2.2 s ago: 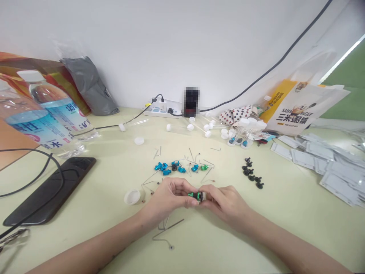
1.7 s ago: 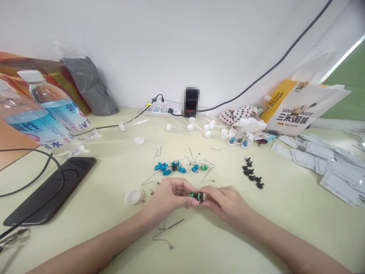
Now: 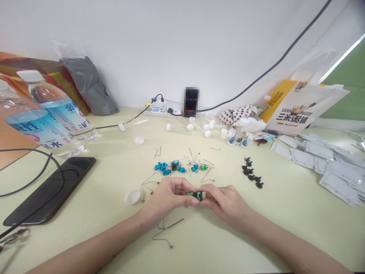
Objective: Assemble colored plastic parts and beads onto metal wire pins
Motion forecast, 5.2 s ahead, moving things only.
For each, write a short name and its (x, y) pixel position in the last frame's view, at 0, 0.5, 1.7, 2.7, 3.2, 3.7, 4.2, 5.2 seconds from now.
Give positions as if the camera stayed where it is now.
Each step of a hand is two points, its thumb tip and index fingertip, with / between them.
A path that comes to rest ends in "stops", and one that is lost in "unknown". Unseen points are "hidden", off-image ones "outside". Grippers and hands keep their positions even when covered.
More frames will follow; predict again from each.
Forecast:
green and black plastic assembly: (195, 195) (195, 195) (195, 196) (196, 198) (194, 197) (193, 192) (185, 182) (189, 183)
left hand: (199, 203)/(197, 195) (198, 203)/(196, 195) (199, 204)/(197, 195) (199, 205)/(201, 200) (195, 199)/(199, 198) (192, 190)/(200, 190) (188, 186)/(194, 178) (191, 188)/(190, 185)
right hand: (204, 200)/(201, 193) (204, 200)/(201, 190) (204, 201)/(200, 196) (203, 204)/(203, 201) (202, 201)/(200, 197) (217, 162)/(215, 159) (211, 164)/(211, 158) (215, 175)/(218, 179)

